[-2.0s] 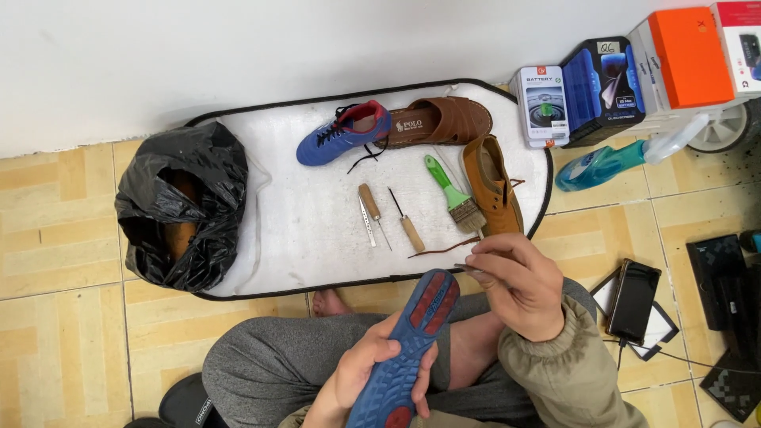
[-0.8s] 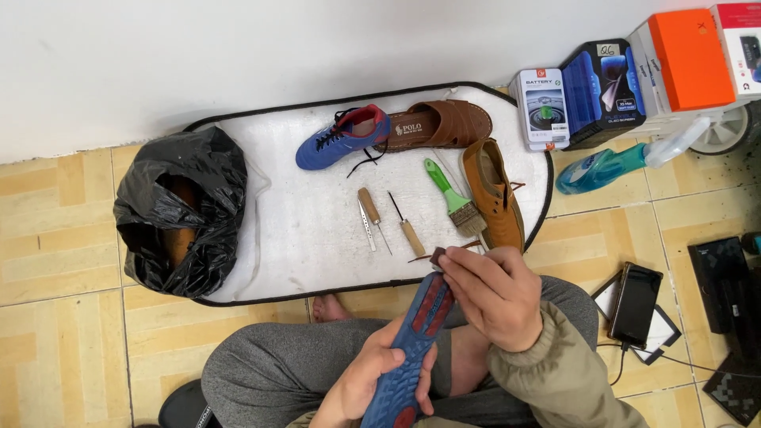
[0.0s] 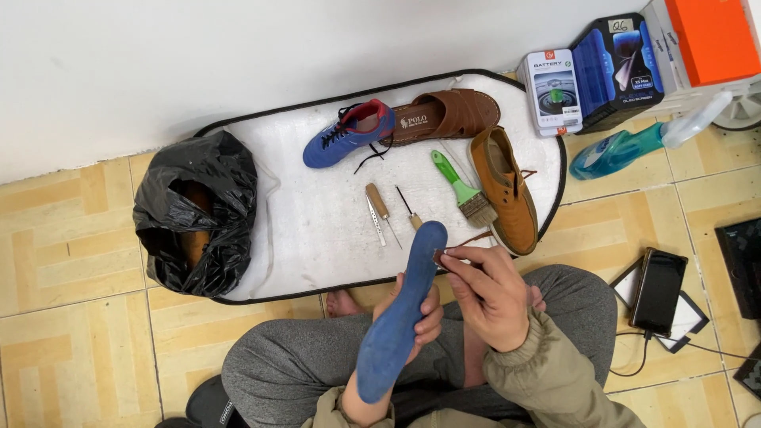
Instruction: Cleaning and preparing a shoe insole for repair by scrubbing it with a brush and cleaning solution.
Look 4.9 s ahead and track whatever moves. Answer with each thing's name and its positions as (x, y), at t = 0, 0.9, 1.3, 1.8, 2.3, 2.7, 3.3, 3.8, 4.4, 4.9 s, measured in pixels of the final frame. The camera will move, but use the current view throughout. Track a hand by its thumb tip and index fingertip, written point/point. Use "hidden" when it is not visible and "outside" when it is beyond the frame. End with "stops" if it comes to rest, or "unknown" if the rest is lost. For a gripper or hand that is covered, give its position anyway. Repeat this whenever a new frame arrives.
blue insole with red pads: (402, 313) (411, 329) (436, 307) (423, 295) (412, 322) (401, 325) (404, 330) (382, 309) (372, 287) (380, 285)
small dark red sanding block: (449, 258) (434, 211) stops
spray bottle of blue cleaner: (640, 145) (640, 145) (640, 145) (621, 205) (510, 393) (478, 393) (470, 389) (469, 404) (467, 411) (626, 259)
left hand: (397, 277)/(427, 275) (383, 290)/(398, 280) (396, 265)/(437, 270) (389, 269)/(424, 255) (374, 290)/(420, 279) (365, 286)/(417, 289) (370, 287)/(422, 296) (338, 275)/(379, 258) (322, 256)/(357, 233) (334, 251)/(361, 228)
right hand: (449, 280)/(441, 261) (482, 199)/(494, 175) (646, 122)/(740, 124) (598, 188)/(605, 150) (486, 404)/(459, 363) (459, 394)/(437, 355) (453, 383)/(434, 349) (459, 398)/(441, 370) (464, 402)/(445, 370) (621, 230)/(639, 190)

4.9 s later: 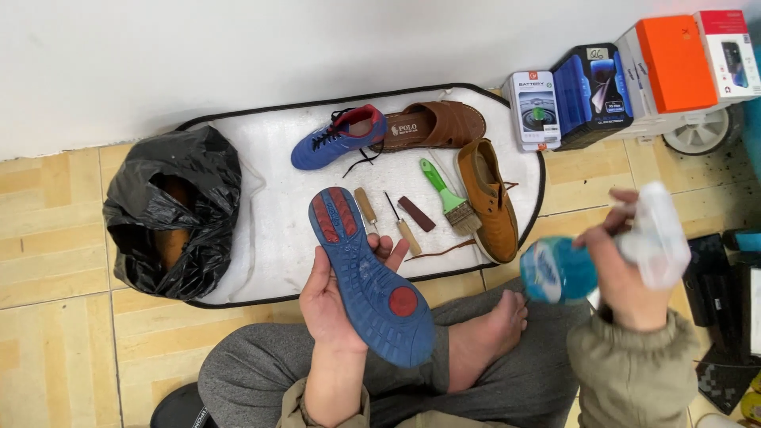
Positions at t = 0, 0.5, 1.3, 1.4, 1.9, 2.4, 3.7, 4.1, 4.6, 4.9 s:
blue insole with red pads: (367, 281) (361, 268) (367, 274) (363, 280) (361, 293) (374, 303) (384, 304) (394, 304) (408, 310) (397, 301)
spray bottle of blue cleaner: (601, 256) (603, 159) (620, 164) stops
green-handled paintbrush: (449, 199) (449, 199) (449, 199) (438, 184) (484, 194) (404, 399) (437, 395) (417, 404) (475, 339) (442, 371)
left hand: (321, 247)/(350, 224) (325, 246)/(356, 218) (318, 271)/(366, 225) (311, 277)/(363, 229) (317, 291)/(365, 240) (342, 293)/(378, 249) (352, 299)/(392, 251) (363, 299)/(399, 254) (375, 305)/(407, 269) (367, 302)/(410, 256)
right hand: (591, 232)/(608, 195) (624, 128)/(653, 118) (464, 203)/(460, 183) (441, 196)/(447, 172) (461, 206)/(464, 189) outside/(416, 417) outside/(445, 396) outside/(437, 417) (446, 341)/(463, 325) (431, 393)/(438, 367)

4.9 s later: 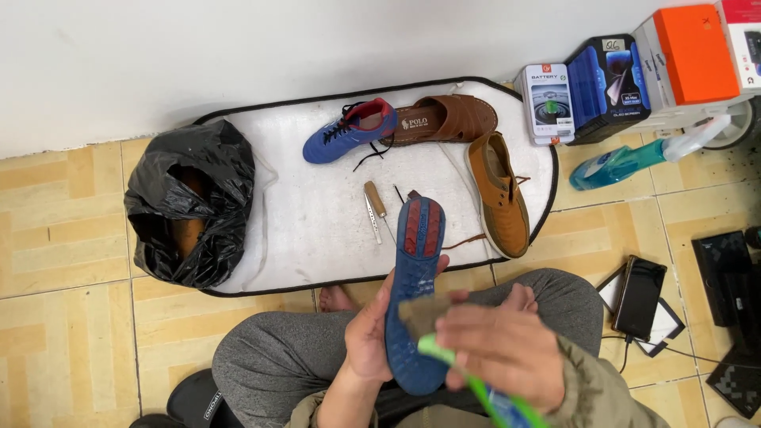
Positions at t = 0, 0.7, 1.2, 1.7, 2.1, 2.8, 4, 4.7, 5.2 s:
blue insole with red pads: (414, 292) (420, 296) (424, 304) (423, 296) (421, 307) (427, 303) (447, 379) (432, 364) (425, 329)
green-handled paintbrush: (458, 363) (448, 373) (486, 333) (428, 389) (464, 333) (494, 397) outside outside outside
left hand: (384, 293)/(427, 249) (381, 284)/(435, 256) (381, 289)/(429, 270) (379, 282)/(434, 255) (379, 291)/(430, 270) (390, 292)/(435, 261) (404, 354)/(461, 328) (389, 346)/(455, 316) (383, 318)/(436, 276)
right hand: (446, 384)/(454, 356) (446, 406)/(447, 376) (458, 336)/(472, 325) (441, 422)/(453, 409) (439, 341)/(452, 326) (469, 410)/(473, 389) (511, 404)/(517, 397) outside outside

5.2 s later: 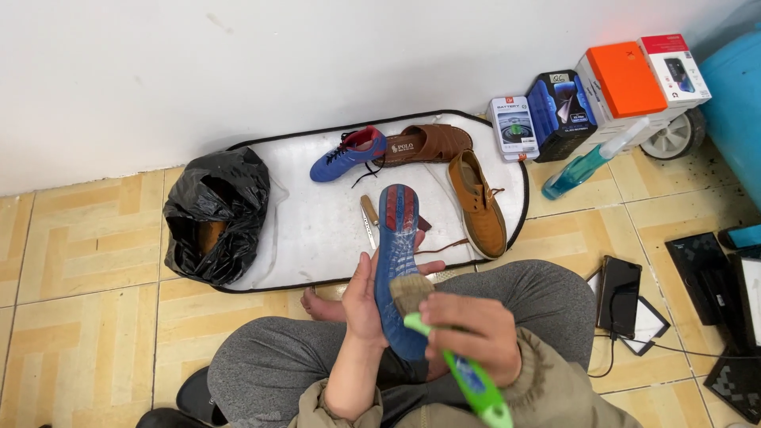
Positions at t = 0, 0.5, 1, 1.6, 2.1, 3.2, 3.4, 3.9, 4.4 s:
blue insole with red pads: (397, 269) (388, 240) (389, 201) (366, 198) (363, 193) (424, 225) (443, 248) (464, 269) (455, 248)
green-handled paintbrush: (442, 345) (477, 265) (456, 236) (538, 174) (512, 201) (517, 182) (517, 182) (517, 182) (510, 181)
left hand: (362, 256)/(406, 228) (364, 239)/(389, 203) (362, 202)/(388, 170) (342, 203)/(356, 170) (331, 190)/(368, 166) (416, 239)/(439, 207) (430, 263)/(460, 237) (453, 298)/(484, 261) (458, 254)/(476, 239)
right hand: (421, 357)/(431, 339) (456, 276)/(466, 262) (436, 257)/(446, 242) (533, 178)/(546, 171) (527, 202)/(529, 194) (454, 198)/(454, 192) (449, 191)/(453, 184) (499, 153)/(494, 150) (519, 202)/(526, 195)

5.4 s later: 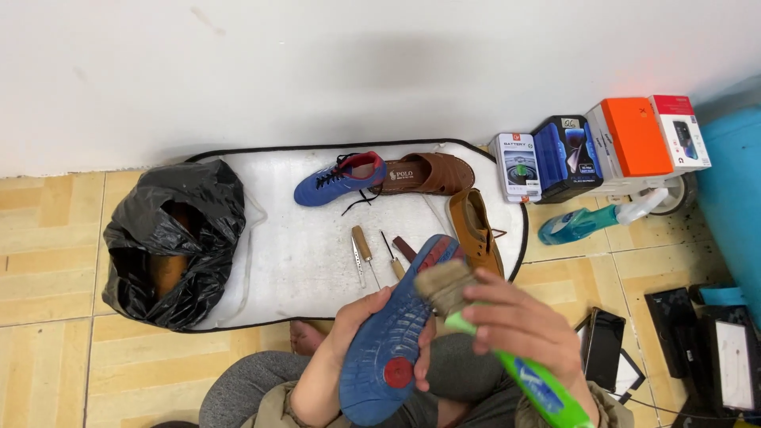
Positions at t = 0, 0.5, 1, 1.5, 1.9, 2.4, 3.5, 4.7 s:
blue insole with red pads: (396, 333) (388, 338) (382, 338) (385, 333) (383, 331) (389, 337) (392, 322) (397, 315)
green-handled paintbrush: (490, 341) (432, 377) (459, 350) (490, 325) (485, 340) (461, 352) (505, 320) (391, 402)
left hand: (384, 288)/(425, 319) (386, 292)/(429, 317) (370, 289)/(425, 302) (379, 295)/(426, 292) (380, 291)/(424, 297) (391, 300)/(430, 305) (389, 283)/(431, 290) (404, 292)/(432, 285)
right hand: (468, 347)/(470, 336) (428, 406)/(434, 393) (449, 360)/(456, 345) (483, 328)/(495, 320) (471, 346)/(479, 338) (452, 363)/(449, 353) (483, 312)/(504, 299) outside/(393, 418)

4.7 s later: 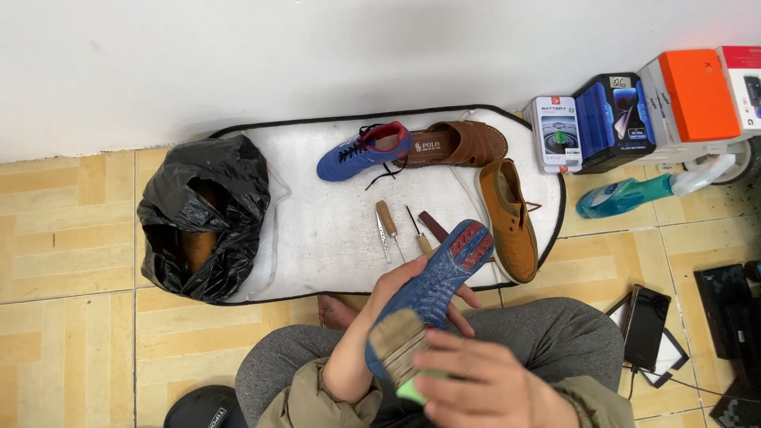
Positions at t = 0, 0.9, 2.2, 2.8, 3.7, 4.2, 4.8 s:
green-handled paintbrush: (422, 388) (469, 353) (481, 359) (585, 319) (465, 376) (450, 376) (432, 387)
left hand: (433, 273)/(462, 267) (416, 256)/(444, 269) (406, 266)/(437, 269) (403, 255)/(458, 252) (405, 256)/(439, 243) (416, 254)/(460, 252) (441, 302)/(462, 270)
right hand: (422, 414)/(423, 403) (456, 358)/(457, 347) (474, 379)/(468, 363) (548, 306)/(577, 296) (445, 381)/(458, 359) (440, 397)/(444, 377) (427, 404)/(430, 404)

